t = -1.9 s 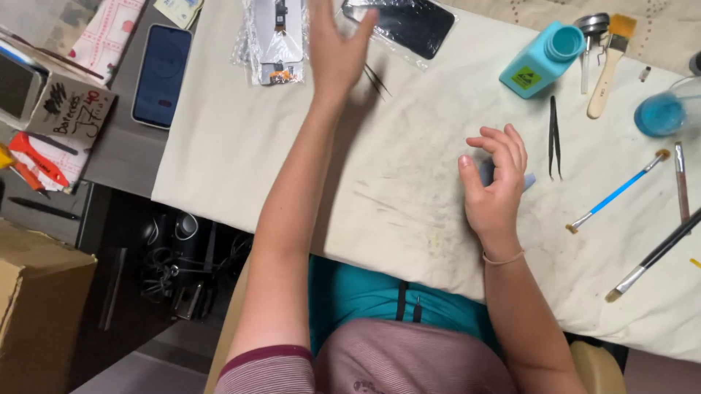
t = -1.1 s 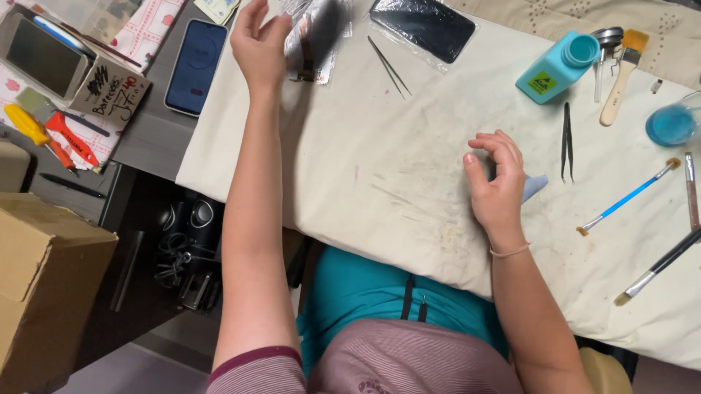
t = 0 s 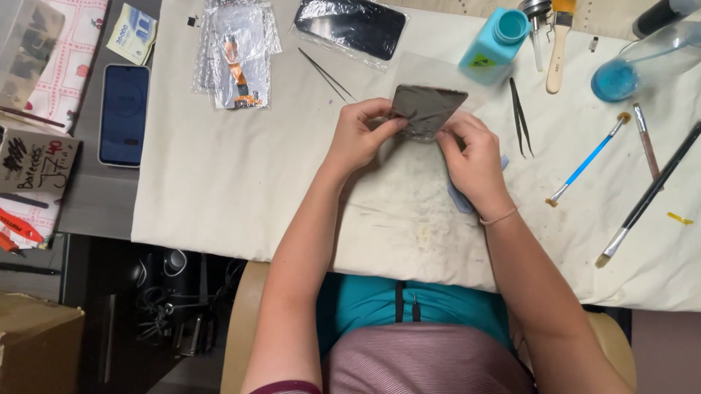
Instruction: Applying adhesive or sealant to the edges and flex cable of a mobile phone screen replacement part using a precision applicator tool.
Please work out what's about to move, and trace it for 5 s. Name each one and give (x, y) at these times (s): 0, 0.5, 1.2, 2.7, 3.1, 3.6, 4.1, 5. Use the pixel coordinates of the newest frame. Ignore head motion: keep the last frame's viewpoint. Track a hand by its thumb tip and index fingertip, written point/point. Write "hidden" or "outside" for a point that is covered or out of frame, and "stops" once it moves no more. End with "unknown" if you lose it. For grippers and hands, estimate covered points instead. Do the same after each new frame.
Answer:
phone replacement screen with flex cable: (427, 109) (446, 121) (439, 100) (403, 128) (403, 128) (403, 128) (403, 128) (428, 165)
clear plastic sleeve: (432, 96) (441, 123) (381, 127) (262, 108) stops
straight metal tweezers: (325, 73) (325, 73) (325, 73) (329, 84) (336, 76) (358, 84) (357, 97) (422, 164)
black curved tweezers: (519, 115) (519, 115) (519, 115) (519, 115) (519, 115) (509, 116) (453, 105) (472, 124)
small blue-gray cloth: (460, 194) (460, 194) (460, 194) (465, 181) (588, 197) stops
left hand: (404, 121)/(408, 114) (397, 136)/(413, 126) (356, 96)/(339, 79) (319, 92)/(327, 84) (323, 77)/(324, 78) (355, 95)/(366, 87) (355, 98)/(361, 102) (407, 190)/(424, 155)
right hand: (443, 132)/(434, 129) (480, 121)/(495, 91) (475, 118)/(473, 115) (472, 191)/(472, 163) (586, 203)/(632, 180) (534, 123)/(529, 126) (481, 164)/(480, 125) (476, 140)/(469, 120)

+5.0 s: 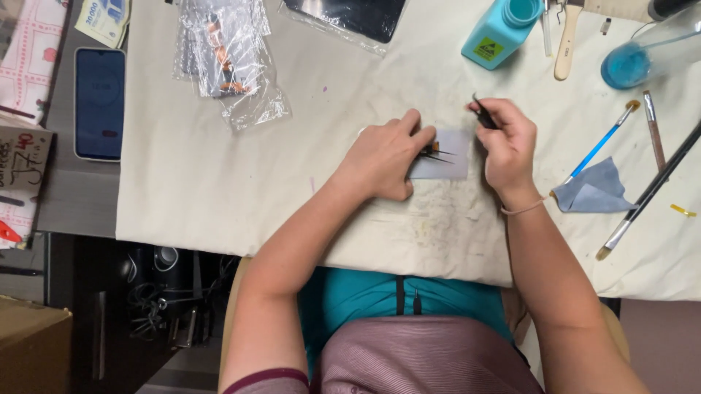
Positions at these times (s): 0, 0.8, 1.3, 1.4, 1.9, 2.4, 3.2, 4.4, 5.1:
phone replacement screen with flex cable: (429, 154) (416, 111) stops
straight metal tweezers: (423, 153) (375, 83) (372, 104) (379, 110) (389, 114) (387, 115) (401, 115) stops
black curved tweezers: (485, 116) (457, 137) (478, 109) (477, 107) (470, 113) (471, 113) (471, 115) (465, 107) (462, 124)
left hand: (407, 180)/(426, 143) (391, 116)/(387, 62) (376, 109)/(386, 99) (382, 113)/(390, 107) (389, 116)/(396, 110) (381, 117)/(391, 113) (393, 114)/(401, 115) (395, 122)/(388, 123) (396, 124)/(384, 122)
right hand: (482, 129)/(475, 107) (434, 147)/(439, 138) (470, 110)/(467, 86) (468, 108)/(465, 88) (458, 113)/(456, 95) (459, 115)/(457, 97) (461, 116)/(458, 99) (438, 104)/(449, 94) (434, 121)/(442, 121)

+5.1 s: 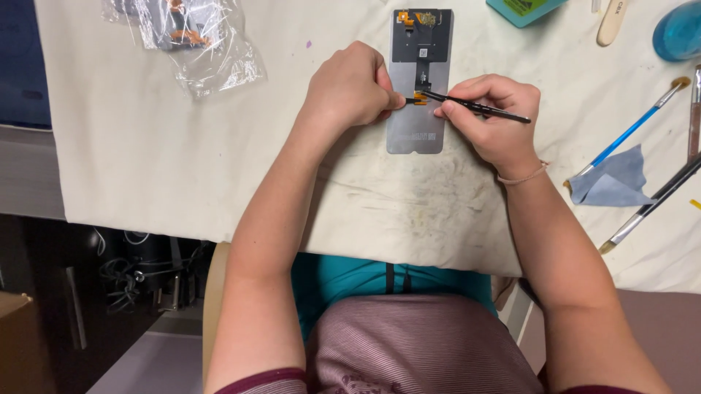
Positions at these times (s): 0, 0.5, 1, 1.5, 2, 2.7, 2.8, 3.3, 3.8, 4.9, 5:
right hand: (443, 101)/(453, 102) (447, 98)/(460, 104) (450, 100)/(462, 105) (451, 100)/(469, 105) (452, 101)/(469, 108) (444, 102)/(465, 100) (447, 101)/(466, 105) (445, 102)/(461, 100) (444, 102)/(459, 101) (446, 102)/(464, 104) (450, 99)/(468, 101)

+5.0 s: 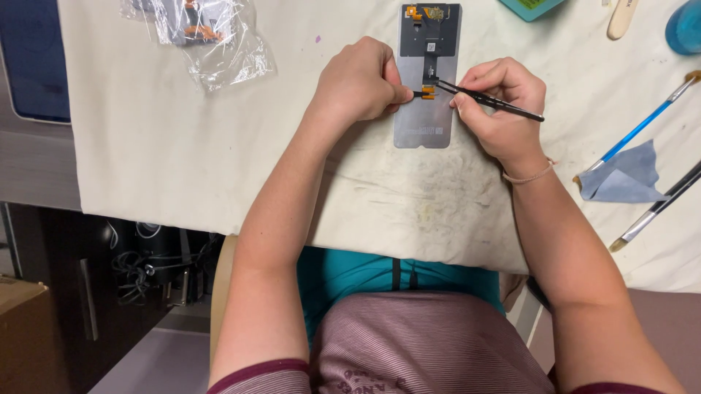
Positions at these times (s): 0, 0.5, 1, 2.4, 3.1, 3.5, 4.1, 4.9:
black curved tweezers: (489, 101) (492, 102) (489, 102) (481, 105) (486, 105) (489, 106) (486, 101) (518, 91)
right hand: (458, 92)/(476, 93) (457, 93)/(479, 94) (455, 95)/(477, 96) (450, 97)/(464, 96) (455, 97)/(470, 97) (457, 97)/(474, 98) (454, 91)/(470, 95) (496, 73)/(508, 75)

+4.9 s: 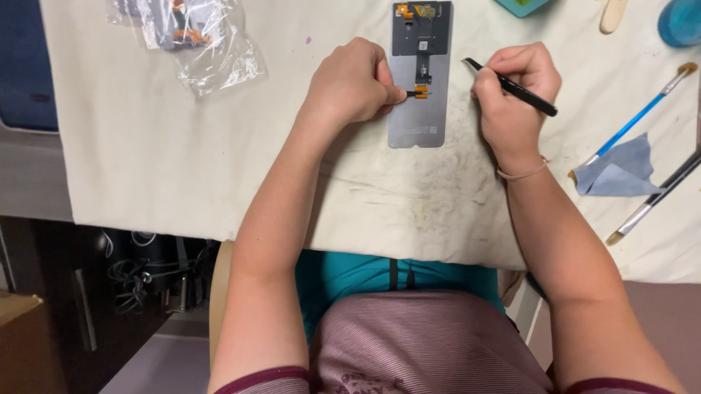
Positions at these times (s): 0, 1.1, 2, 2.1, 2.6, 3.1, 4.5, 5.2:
black curved tweezers: (512, 88) (476, 103) (487, 103) (472, 105) (477, 102) (477, 103) (478, 102) (473, 104)
right hand: (488, 70)/(500, 72) (444, 88)/(459, 98) (456, 84)/(471, 89) (440, 91)/(455, 94) (445, 91)/(460, 95) (445, 92)/(460, 95) (445, 89)/(463, 92) (441, 93)/(456, 96)

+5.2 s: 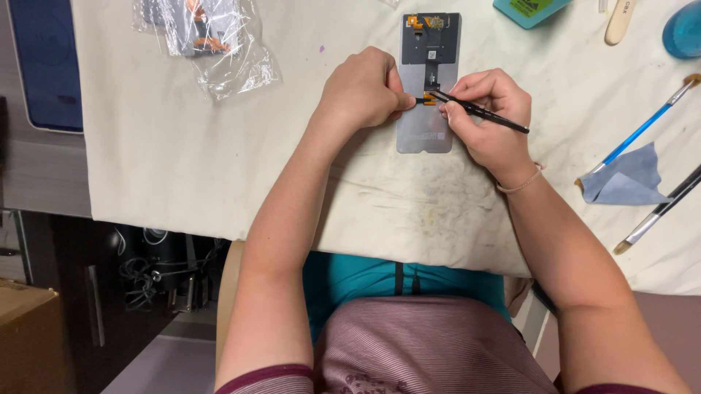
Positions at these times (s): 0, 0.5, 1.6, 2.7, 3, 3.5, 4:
straight metal tweezers: (418, 101) (418, 100) (418, 100) (389, 28) (398, 28) (343, 38) (338, 36)
black curved tweezers: (480, 112) (481, 112) (483, 111) (500, 106) (499, 105) (505, 100) (503, 100)
left hand: (408, 104)/(395, 102) (410, 104)/(394, 103) (408, 104)/(395, 101) (375, 30)/(385, 29) (373, 37)/(383, 39) (380, 59)/(396, 22) (394, 75)/(395, 18)
right hand: (448, 100)/(463, 103) (449, 101)/(467, 103) (453, 99)/(471, 102) (471, 90)/(486, 94) (470, 89)/(485, 92) (478, 81)/(496, 84) (474, 82)/(492, 84)

